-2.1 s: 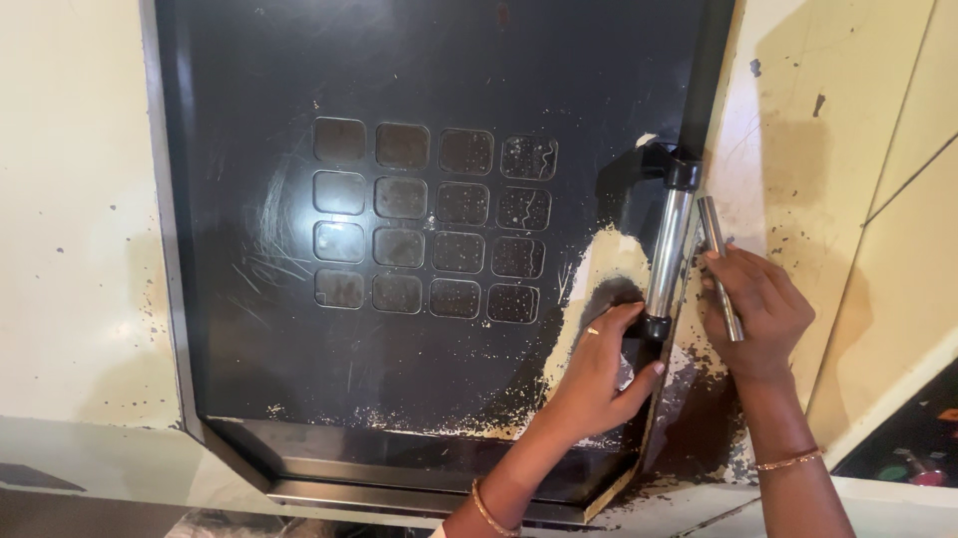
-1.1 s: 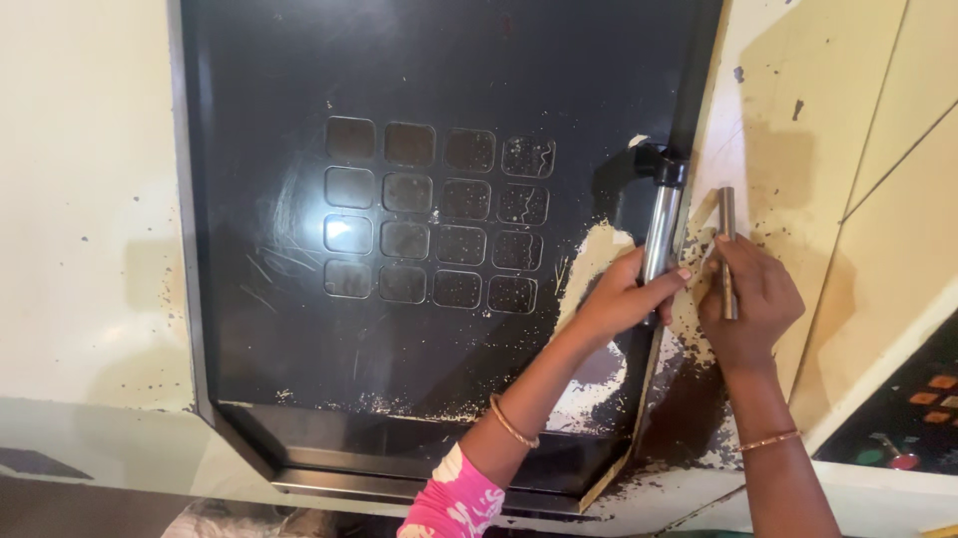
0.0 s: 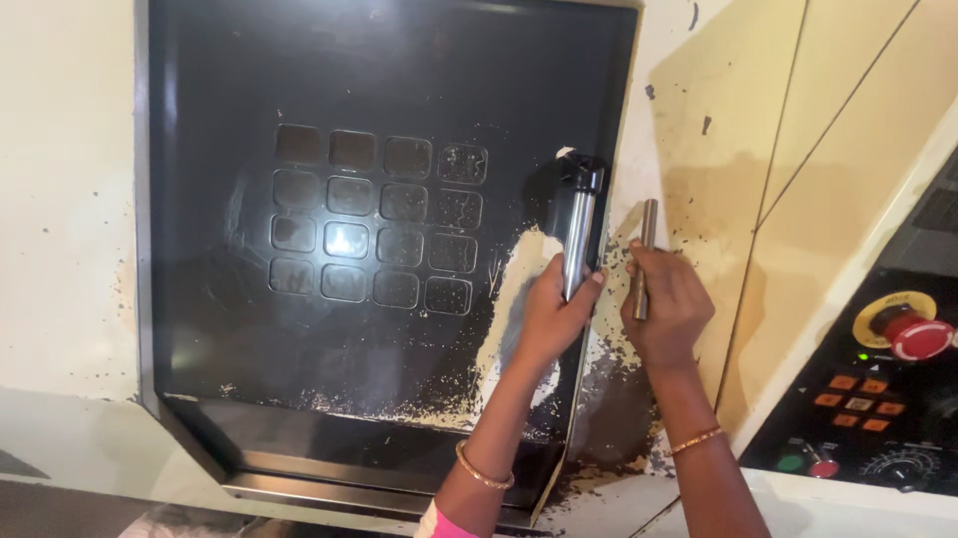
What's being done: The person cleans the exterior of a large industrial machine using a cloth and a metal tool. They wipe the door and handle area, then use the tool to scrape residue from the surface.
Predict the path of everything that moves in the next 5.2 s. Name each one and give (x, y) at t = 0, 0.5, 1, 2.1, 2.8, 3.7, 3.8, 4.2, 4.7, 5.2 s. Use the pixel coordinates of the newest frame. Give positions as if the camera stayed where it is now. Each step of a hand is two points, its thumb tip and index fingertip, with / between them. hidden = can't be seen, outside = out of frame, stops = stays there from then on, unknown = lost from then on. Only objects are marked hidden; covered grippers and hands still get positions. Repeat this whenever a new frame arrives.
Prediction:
short steel rod: (645, 260) (645, 261) (667, 265) (665, 265) (667, 266) (686, 273) stops
left hand: (600, 276)/(587, 280) (602, 278)/(589, 280) (620, 283)/(605, 284) (618, 289)/(610, 286) (619, 293)/(610, 287) (633, 312)/(619, 300) (633, 313)/(619, 301) (635, 314)/(623, 299) stops
right hand: (641, 275)/(635, 246) (643, 271)/(636, 248) (660, 270)/(655, 252) (662, 273)/(653, 251) (659, 270)/(655, 254) (681, 274)/(673, 261) (682, 279)/(673, 262) (684, 273)/(675, 263) stops

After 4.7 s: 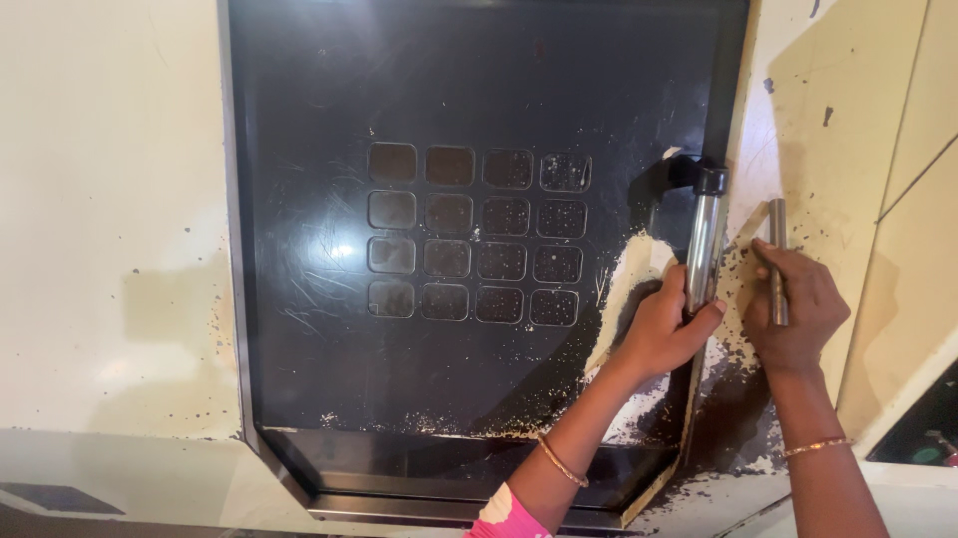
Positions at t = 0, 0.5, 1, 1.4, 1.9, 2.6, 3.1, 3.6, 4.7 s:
black sliding machine door with steel handle: (477, 238) (477, 238) (477, 238) (477, 238) (477, 238) (475, 238) (378, 235) (340, 238) (311, 213)
short steel rod: (778, 262) (779, 264) (779, 262) (780, 262) (781, 263) (774, 255) (783, 255) (815, 264) (480, 255)
left hand: (723, 309)/(705, 290) (723, 309)/(705, 290) (725, 308)/(706, 290) (723, 308)/(702, 292) (724, 308)/(705, 292) (721, 299)/(698, 280) (594, 282)/(578, 268) (416, 273)/(415, 257) (331, 291)/(324, 274)
right hand: (773, 265)/(761, 251) (773, 262)/(762, 252) (774, 263)/(763, 251) (773, 262)/(763, 251) (771, 261)/(764, 252) (761, 265)/(759, 253) (779, 270)/(773, 258) (801, 268)/(808, 258) (468, 260)/(470, 256)

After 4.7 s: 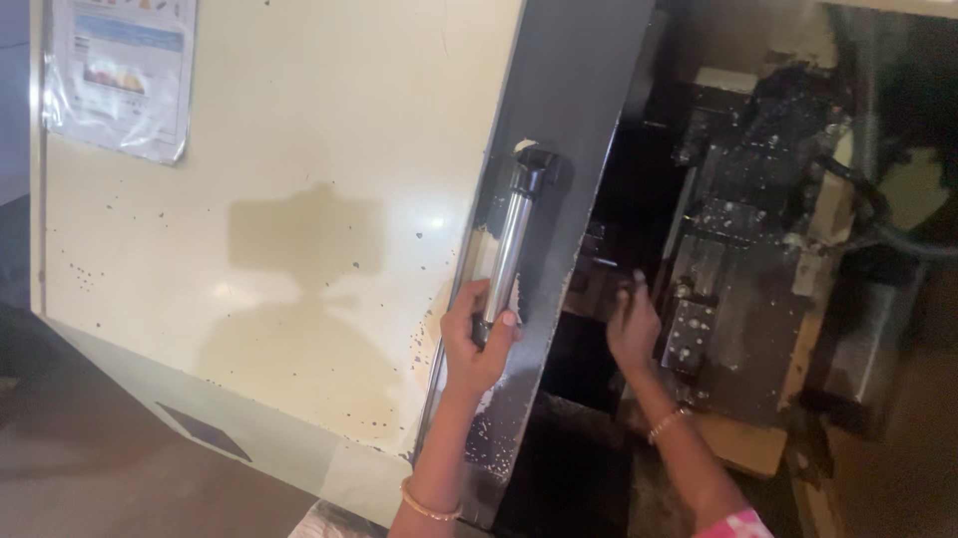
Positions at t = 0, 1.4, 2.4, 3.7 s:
short steel rod: (636, 290) (634, 275) (661, 261) (658, 266)
left hand: (507, 310)/(501, 288) (503, 310)/(496, 291) (508, 315)/(500, 293) (540, 317)/(525, 291)
right hand: (622, 292)/(623, 288) (639, 249)/(627, 259) (654, 251)/(647, 249) (649, 275)/(652, 253)

